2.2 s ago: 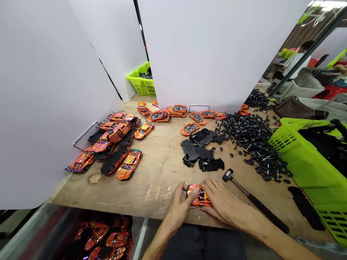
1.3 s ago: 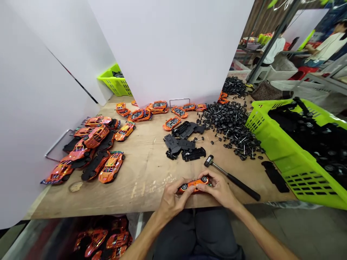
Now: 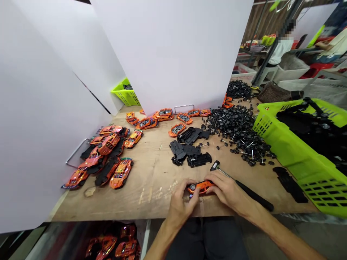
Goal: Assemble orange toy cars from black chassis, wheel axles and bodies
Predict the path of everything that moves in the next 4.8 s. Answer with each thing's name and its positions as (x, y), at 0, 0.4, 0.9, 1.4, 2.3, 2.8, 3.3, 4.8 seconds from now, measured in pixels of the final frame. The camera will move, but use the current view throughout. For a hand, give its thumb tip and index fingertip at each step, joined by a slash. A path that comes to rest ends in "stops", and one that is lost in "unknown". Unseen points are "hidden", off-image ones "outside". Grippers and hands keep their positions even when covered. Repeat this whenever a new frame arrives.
orange toy car: (200, 188) (201, 186) (203, 185) (197, 193) (194, 193) (193, 192) (193, 185) (187, 178)
small hammer with black handle: (241, 186) (241, 186) (241, 186) (238, 181) (237, 194) (238, 188) (244, 186) (243, 189)
left hand: (197, 186)/(197, 183) (195, 180)/(197, 184) (202, 186)/(203, 181) (200, 199)/(201, 194) (199, 188)/(188, 185) (198, 187)/(186, 186) (199, 191)/(196, 180) (178, 180)/(179, 176)
right hand: (210, 182)/(202, 180) (207, 184)/(204, 180) (207, 181)/(205, 177) (223, 173)/(225, 167) (225, 188)/(210, 178) (224, 186)/(211, 176) (222, 185)/(220, 170) (197, 184)/(197, 175)

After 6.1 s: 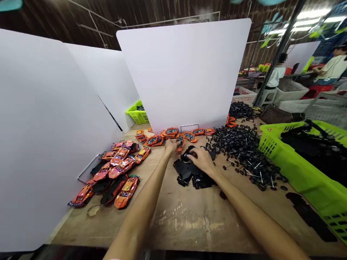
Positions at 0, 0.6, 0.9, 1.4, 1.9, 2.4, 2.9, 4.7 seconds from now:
orange car body: (180, 144) (175, 148) (176, 145) (176, 145) (176, 145) (176, 145) (176, 145) (199, 213)
black car chassis: (188, 152) (189, 157) (190, 154) (186, 149) (200, 214) (194, 216) (185, 207) hidden
left hand: (178, 139)/(176, 138) (177, 147)/(175, 147) (191, 152)/(186, 152) (187, 147)/(185, 144) (192, 202)/(191, 201) (192, 208)/(186, 212) (183, 199)/(179, 203) (185, 200)/(189, 208)
right hand: (189, 155)/(190, 155) (189, 156)/(187, 155) (202, 152)/(198, 150) (227, 167)/(227, 166) (198, 217)/(199, 192) (195, 207)/(193, 188) (189, 173)/(185, 166) (200, 226)/(195, 204)

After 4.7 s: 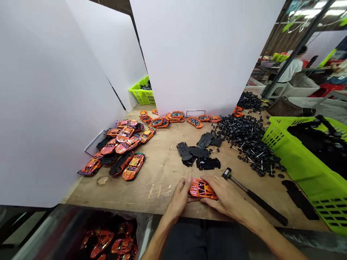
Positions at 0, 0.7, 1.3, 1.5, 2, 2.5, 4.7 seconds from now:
orange car body: (202, 189) (200, 191) (198, 190) (202, 189) (208, 193) (212, 191) (196, 197)
left hand: (192, 177)/(194, 184) (197, 182)/(191, 186) (199, 181)/(191, 186) (200, 186)/(195, 183) (209, 194)/(210, 191) (218, 197)/(214, 195) (208, 188)/(199, 190)
right hand: (203, 199)/(200, 181) (203, 198)/(198, 182) (197, 201)/(197, 183) (205, 197)/(205, 179) (214, 191)/(212, 188) (215, 191)/(216, 186) (237, 189)/(230, 181)

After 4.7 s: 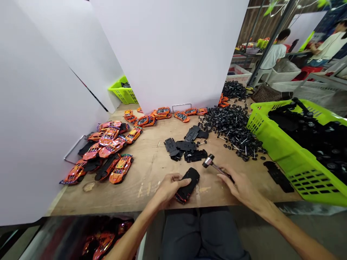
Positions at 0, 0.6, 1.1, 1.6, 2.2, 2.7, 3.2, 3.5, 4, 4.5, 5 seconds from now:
small hammer with black handle: (232, 178) (223, 180) (217, 179) (233, 180) (231, 176) stops
orange car body: (185, 189) (185, 186) (185, 186) (186, 187) (193, 180) (194, 182) (195, 181) (193, 184) (191, 184) (164, 162) (120, 127)
left hand: (193, 180)/(186, 183) (188, 177)/(178, 180) (188, 177)/(177, 180) (188, 183)/(188, 177) (186, 184)/(188, 178) (182, 185)/(187, 180) (180, 185)/(185, 179) (178, 185)/(183, 179) (179, 190)/(187, 178) (152, 170)/(157, 158) (165, 162)/(173, 144)
right hand: (221, 177)/(215, 171) (217, 181)/(202, 171) (214, 177)/(199, 167) (222, 173)/(216, 165) (204, 183)/(199, 177) (204, 181)/(205, 175) (211, 182)/(207, 176) (210, 184)/(202, 181) (202, 187)/(193, 181) (196, 174)/(196, 159) (210, 144)/(208, 142)

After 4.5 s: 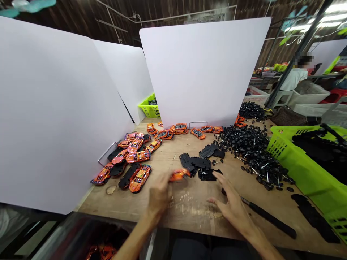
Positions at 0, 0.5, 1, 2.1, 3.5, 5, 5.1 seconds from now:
orange car body: (178, 175) (144, 137) stops
orange car body: (198, 134) (198, 134) (198, 134) (198, 134) (235, 200) (207, 198) (206, 198)
black car chassis: (187, 162) (186, 161) (189, 159) (195, 190) (194, 197) hidden hidden
left hand: (168, 181)/(174, 170) (180, 176)/(189, 158) (189, 154)/(189, 154) (193, 190)/(190, 184) (192, 191)/(186, 192) (202, 190)/(197, 196) (202, 190)/(197, 196)
right hand: (212, 193)/(213, 176) (227, 162)/(224, 160) (224, 162)/(220, 160) (191, 184)/(186, 177) (239, 211)/(234, 193) (210, 208)/(205, 192) (210, 209)/(204, 192)

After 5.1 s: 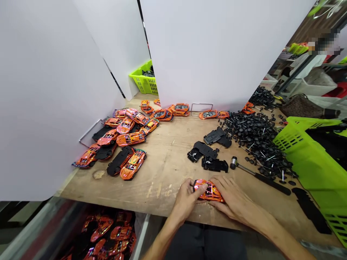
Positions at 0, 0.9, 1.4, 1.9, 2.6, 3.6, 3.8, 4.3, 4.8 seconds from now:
small hammer with black handle: (259, 176) (259, 176) (259, 176) (259, 176) (259, 176) (259, 183) (244, 205) (243, 207) (246, 209)
orange car body: (209, 191) (222, 196) (225, 194) (230, 190) (223, 200) (208, 208) (207, 203) stops
left hand: (208, 184)/(200, 188) (218, 198)/(217, 192) (224, 198)/(215, 192) (228, 196)/(220, 183) (216, 195)/(218, 199) (219, 211)/(207, 199) (212, 197)/(200, 192) (209, 194)/(195, 190) (209, 194)/(195, 190)
right hand: (212, 201)/(207, 183) (223, 197)/(221, 190) (219, 196)/(221, 187) (223, 197)/(228, 180) (222, 199)/(223, 195) (255, 183)/(251, 179) (239, 203)/(228, 189) (244, 201)/(231, 186) (241, 204)/(229, 191)

